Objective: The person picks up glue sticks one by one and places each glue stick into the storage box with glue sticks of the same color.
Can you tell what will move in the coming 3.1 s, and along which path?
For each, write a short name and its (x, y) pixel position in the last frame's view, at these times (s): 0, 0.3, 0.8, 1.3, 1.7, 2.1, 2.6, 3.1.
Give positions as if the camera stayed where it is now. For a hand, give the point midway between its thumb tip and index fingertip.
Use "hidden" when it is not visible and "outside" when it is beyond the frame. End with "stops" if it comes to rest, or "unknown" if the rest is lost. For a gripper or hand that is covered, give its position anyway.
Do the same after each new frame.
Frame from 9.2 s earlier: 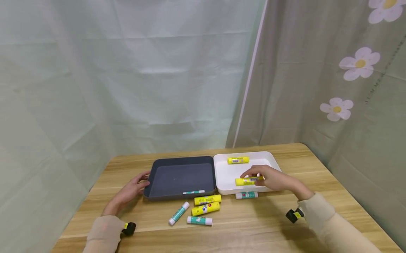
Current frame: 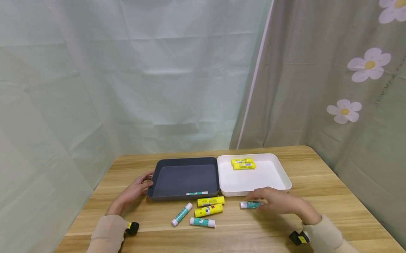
green and white glue stick: (252, 205) (252, 210) (251, 210) (250, 209) (249, 203) (246, 195) (236, 182) (229, 172)
right hand: (244, 207) (243, 212) (243, 213) (242, 211) (239, 205) (237, 197) (227, 183) (220, 173)

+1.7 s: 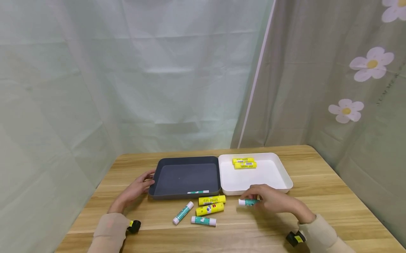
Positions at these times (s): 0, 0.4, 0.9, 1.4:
green and white glue stick: (250, 202) (247, 195) (237, 181) (230, 171)
right hand: (240, 204) (238, 196) (228, 182) (221, 172)

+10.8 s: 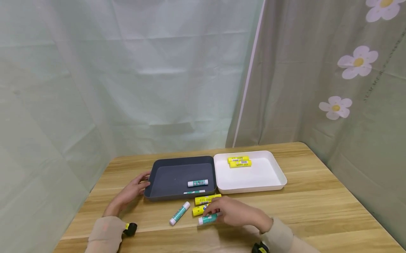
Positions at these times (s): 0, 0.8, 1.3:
green and white glue stick: (209, 219) (209, 189) (204, 169)
right hand: (203, 220) (202, 189) (197, 170)

